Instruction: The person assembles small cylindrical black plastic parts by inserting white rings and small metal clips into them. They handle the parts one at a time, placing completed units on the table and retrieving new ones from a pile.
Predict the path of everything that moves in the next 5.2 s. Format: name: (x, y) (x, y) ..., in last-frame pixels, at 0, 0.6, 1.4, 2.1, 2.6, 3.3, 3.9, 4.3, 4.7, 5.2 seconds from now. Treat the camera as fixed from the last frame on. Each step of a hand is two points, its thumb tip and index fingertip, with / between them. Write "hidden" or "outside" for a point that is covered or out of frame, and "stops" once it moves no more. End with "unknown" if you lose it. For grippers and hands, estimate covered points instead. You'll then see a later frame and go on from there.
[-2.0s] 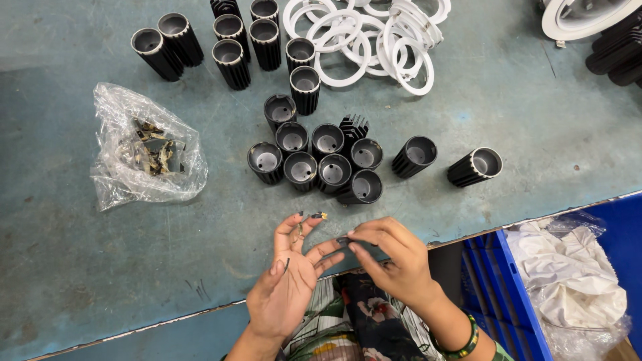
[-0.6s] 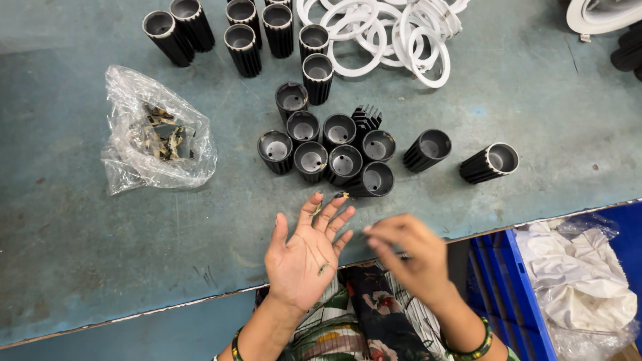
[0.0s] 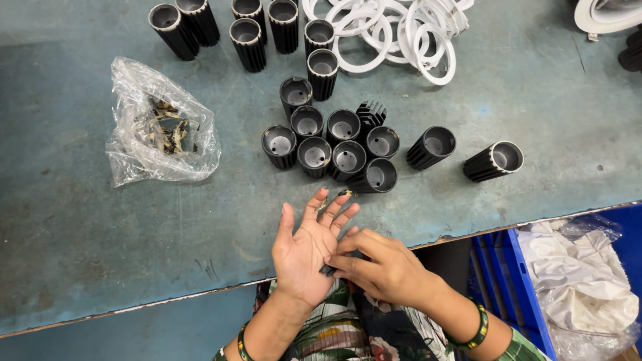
small wad of black and tan tape scraps: (327, 269) (393, 215) (378, 223) (384, 229) (379, 227) (365, 220) (350, 222) (371, 214) (367, 229) (370, 229)
left hand: (282, 204)/(326, 193) (310, 229)/(349, 216) (309, 238)/(348, 217) (326, 247)/(353, 215) (364, 264)/(366, 222) (294, 222)/(366, 222) (294, 235)/(356, 218) (300, 244)/(363, 225) (309, 243)/(368, 232) (316, 245)/(364, 226)
right hand: (339, 279)/(332, 260) (391, 226)/(397, 207) (389, 225)/(384, 213) (392, 234)/(387, 224) (389, 231)/(383, 223) (377, 224)/(373, 211) (357, 236)/(355, 215) (381, 220)/(379, 208) (378, 231)/(368, 219) (378, 237)/(370, 221)

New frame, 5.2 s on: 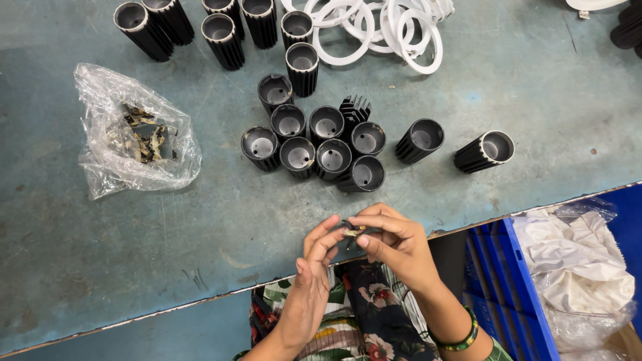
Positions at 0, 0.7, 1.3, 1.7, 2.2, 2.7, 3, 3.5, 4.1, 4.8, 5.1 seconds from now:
clear plastic bag of scraps: (138, 134) (138, 134) (138, 134) (138, 134) (138, 134) (138, 134) (138, 134) (136, 135) (162, 152) (150, 197) (147, 199)
small wad of black and tan tape scraps: (353, 233) (354, 227) (359, 224) (352, 229) (386, 227) (391, 220) (386, 220) (386, 219) (229, 227) (187, 189) (181, 185)
black ribbed cylinder: (333, 159) (333, 159) (333, 159) (333, 159) (333, 159) (336, 146) (329, 146) stops
left hand: (294, 256)/(347, 230) (339, 280)/(339, 223) (308, 265)/(347, 227) (303, 263)/(341, 228) (331, 228)/(333, 206) (337, 198)/(338, 172) (345, 201)/(339, 176) (129, 146)/(109, 108) (122, 147)/(90, 115) (127, 219)/(110, 184) (135, 224)/(112, 186)
right hand: (362, 241)/(353, 224) (352, 233)/(350, 219) (359, 234)/(355, 218) (350, 237)/(351, 222) (376, 235)/(378, 224) (383, 229)/(384, 217) (380, 229)/(380, 215) (382, 229)/(383, 218) (241, 232)/(228, 219) (201, 198)/(197, 176) (197, 197)/(175, 171)

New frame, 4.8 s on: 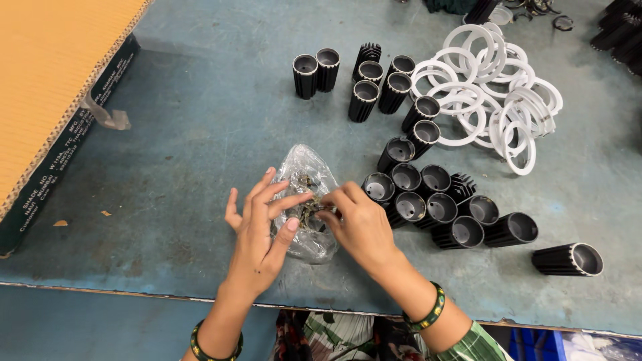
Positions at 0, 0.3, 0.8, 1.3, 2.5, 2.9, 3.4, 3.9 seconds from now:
clear plastic bag of scraps: (305, 205) (305, 205) (305, 205) (305, 205) (308, 229) (304, 232) (314, 229) (311, 237)
left hand: (295, 216)/(285, 185) (300, 222)/(287, 188) (307, 229)/(292, 194) (312, 231)/(293, 192) (298, 231)/(301, 190) (267, 222)/(274, 192) (305, 231)/(310, 201) (275, 233)/(284, 199)
right hand: (321, 218)/(326, 199) (322, 216)/(319, 190) (325, 221)/(324, 191) (342, 214)/(329, 199) (330, 224)/(335, 186) (340, 218)/(339, 199) (334, 237)/(345, 193) (348, 228)/(347, 205)

